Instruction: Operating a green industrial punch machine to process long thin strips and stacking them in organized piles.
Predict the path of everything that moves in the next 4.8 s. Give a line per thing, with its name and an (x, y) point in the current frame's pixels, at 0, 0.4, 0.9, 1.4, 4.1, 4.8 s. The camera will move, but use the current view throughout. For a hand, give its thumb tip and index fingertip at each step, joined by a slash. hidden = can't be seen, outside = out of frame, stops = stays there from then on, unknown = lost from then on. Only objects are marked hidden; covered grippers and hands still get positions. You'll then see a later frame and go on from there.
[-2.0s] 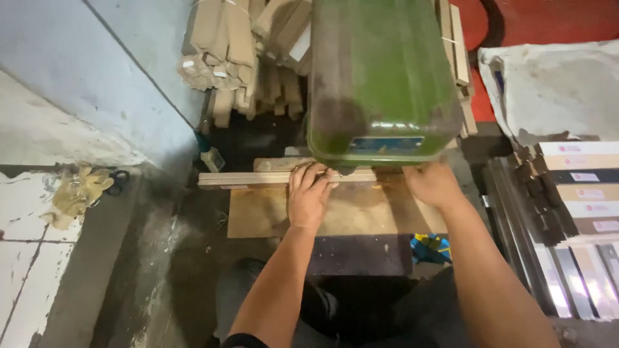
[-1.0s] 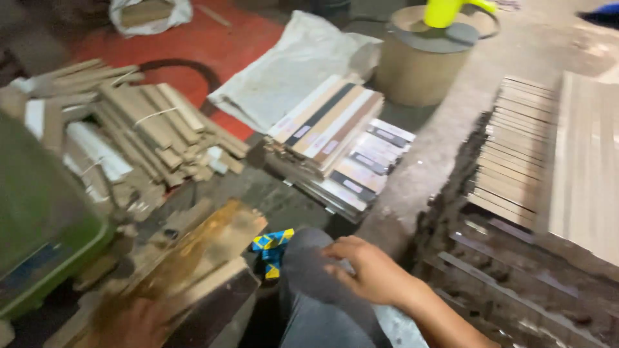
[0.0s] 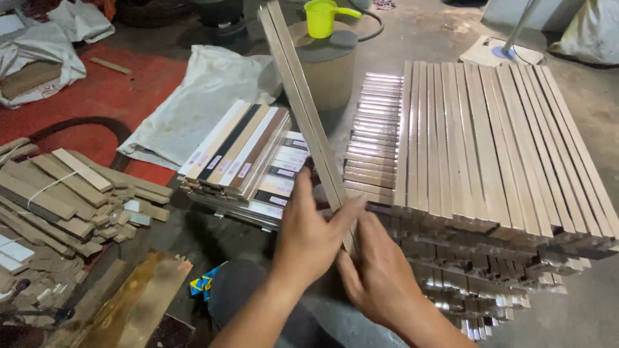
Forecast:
pale wooden strip bundle: (311, 130) (354, 122) (391, 130) (390, 124) hidden hidden
brown strip bundle with a white and pink label: (260, 149) (260, 149) (260, 149) (260, 149) (259, 143) (235, 195)
left hand: (359, 200)/(326, 166) (364, 137)/(341, 116) (397, 126)/(381, 102) (395, 116)/(379, 95) (223, 251)/(227, 241) (195, 271)/(203, 259)
right hand: (338, 247)/(342, 201) (348, 274)/(368, 211) (333, 295)/(332, 282) (301, 295)/(288, 277) (231, 182)/(242, 189) (209, 269)/(211, 259)

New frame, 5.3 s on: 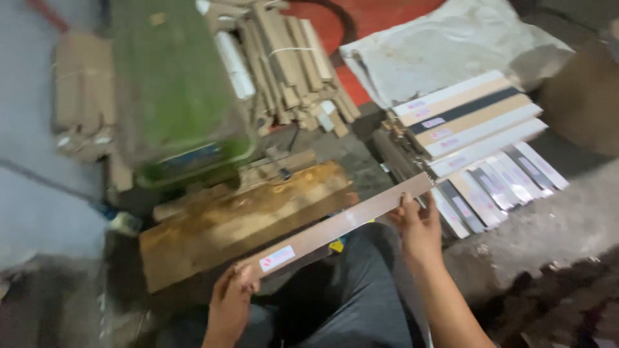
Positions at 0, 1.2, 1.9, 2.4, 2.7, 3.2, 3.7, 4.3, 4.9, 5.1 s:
brown strip bundle with a white and pink label: (334, 228) (239, 197) (237, 196) (233, 197) (230, 198) (232, 196) (234, 197) stops
machine feed lever with black knobs: (280, 159) (280, 159) (280, 159) (272, 172) (296, 161) (277, 166) (276, 139) (274, 157) (277, 116) (272, 102)
left hand: (247, 271)/(247, 276) (159, 229)/(163, 228) (166, 230)/(154, 229) (231, 210)/(232, 199) (232, 206)/(229, 198) (231, 207)/(229, 198) (233, 207)/(228, 200) (231, 209)/(229, 200) stops
right hand: (405, 197)/(419, 189) (321, 169)/(321, 168) (321, 167)/(322, 165) (283, 171)/(283, 183) (273, 151)/(272, 163) (254, 99)/(250, 95) (285, 152)/(277, 131) (285, 168)/(279, 156) (277, 116)/(273, 108) (263, 93)/(260, 92)

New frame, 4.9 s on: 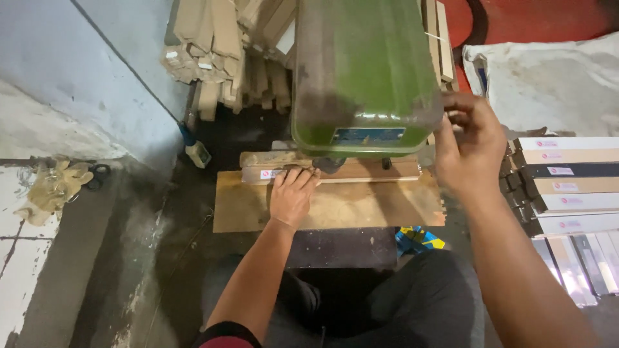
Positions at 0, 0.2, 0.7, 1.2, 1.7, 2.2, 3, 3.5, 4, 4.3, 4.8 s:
brown strip bundle with a white and pink label: (331, 173) (331, 173) (330, 173) (330, 174) (343, 176) (366, 175) (362, 175) (364, 171) (363, 171) (366, 174) (367, 175)
machine feed lever with black knobs: (445, 114) (445, 97) (424, 145) (398, 167) (398, 167) (398, 167) (398, 167) (401, 162) (419, 162) (442, 98) (417, 154)
left hand: (314, 184)/(319, 174) (310, 183)/(318, 174) (313, 182)/(317, 178) (277, 180)/(263, 172) (252, 181)/(252, 181) (280, 178)/(282, 177) (304, 183)/(296, 169) (317, 190)/(315, 174) (315, 191)/(315, 173) (317, 192)/(316, 175) (320, 194)/(321, 177)
right hand: (441, 114)/(444, 103) (438, 82)/(437, 81) (403, 116)/(409, 114) (421, 173)/(423, 173) (429, 175)/(426, 178) (454, 179)/(449, 179) (445, 173)/(439, 178) (384, 155)/(378, 163) (398, 89)/(390, 84) (428, 108)/(429, 81) (419, 178)/(418, 158)

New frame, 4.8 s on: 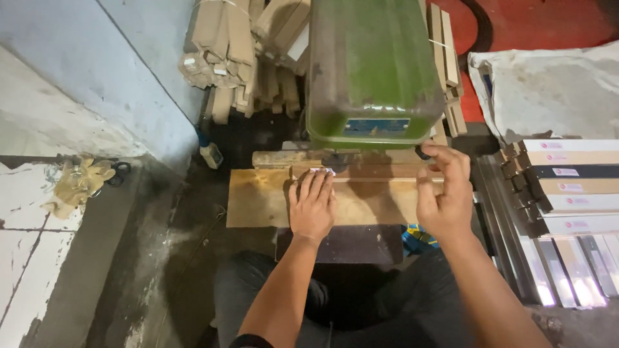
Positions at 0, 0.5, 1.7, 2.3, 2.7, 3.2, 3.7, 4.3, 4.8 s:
brown strip bundle with a white and pink label: (375, 173) (375, 173) (373, 173) (375, 173) (402, 177) (412, 174) (413, 172) (409, 172) (405, 171)
machine feed lever with black knobs: (424, 151) (423, 151) (423, 147) (404, 168) (404, 168) (404, 168) (404, 168) (426, 160) (413, 170)
left hand: (330, 191)/(331, 175) (329, 193)/(332, 175) (331, 191)/(331, 179) (291, 175)/(289, 177) (315, 179)/(318, 181) (325, 173)/(331, 177) (325, 175)/(328, 178) stops
right hand: (425, 172)/(424, 153) (424, 168)/(422, 154) (417, 135)/(416, 140) (458, 171)/(460, 176) (488, 177)/(479, 180) (491, 177)/(489, 178) (484, 170)/(495, 164) (386, 140)/(384, 159) (430, 70)/(422, 77)

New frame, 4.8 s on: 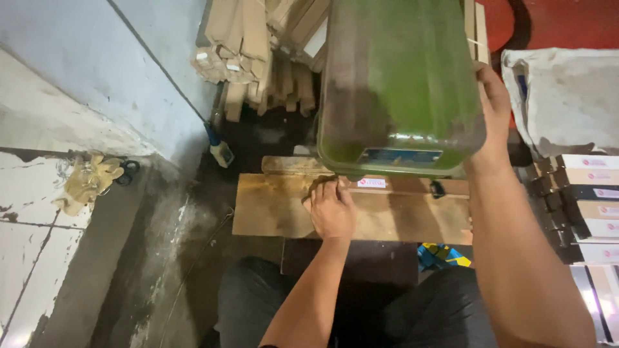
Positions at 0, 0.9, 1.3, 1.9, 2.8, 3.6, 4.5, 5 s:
brown strip bundle with a white and pink label: (427, 187) (434, 189) (434, 190) (434, 191) (433, 189) (433, 190) (312, 189) (311, 180)
machine feed lever with black knobs: (437, 188) (449, 171) (451, 172) (482, 134) (442, 158) (426, 183) stops
left hand: (340, 182)/(338, 187) (341, 182)/(339, 187) (341, 181)/(339, 186) (341, 182)/(339, 189) (341, 186)/(339, 190) (341, 184)/(339, 188) (219, 193)/(220, 193) (222, 181)/(221, 180)
right hand: (467, 79)/(458, 86) (459, 194)/(454, 172) (457, 194)/(452, 174) (481, 132)/(480, 125) (434, 166)/(426, 174) (527, 202)/(526, 202) (404, 193)/(402, 194) (403, 186)/(402, 184)

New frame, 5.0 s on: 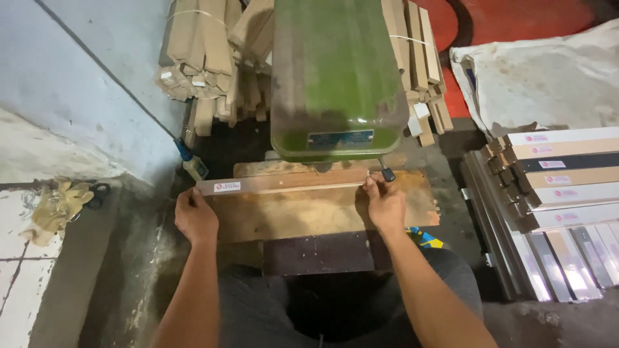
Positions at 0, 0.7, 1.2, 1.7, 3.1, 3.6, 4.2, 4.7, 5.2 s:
brown strip bundle with a white and pink label: (282, 183) (281, 185) (283, 182) (283, 182) (283, 183) (285, 183) (283, 183) (283, 183) (252, 188)
machine feed lever with black knobs: (387, 171) (383, 173) (383, 170) (377, 174) (409, 144) (415, 101) (391, 172) stops
left hand: (194, 192)/(194, 192) (310, 197)/(309, 183) (308, 199)/(310, 184) (310, 201)/(310, 182) (312, 202)/(314, 183) (313, 202)/(314, 187) (314, 199)/(313, 190) (244, 194)/(232, 188) (178, 199)/(166, 200)
right hand: (369, 178)/(368, 177) (388, 180)/(385, 193) (353, 99)/(357, 107) (397, 84)/(396, 72) (406, 148)/(406, 138) (404, 89)/(403, 85) (403, 167)/(391, 179) (369, 183)/(372, 183) (336, 185)/(338, 185)

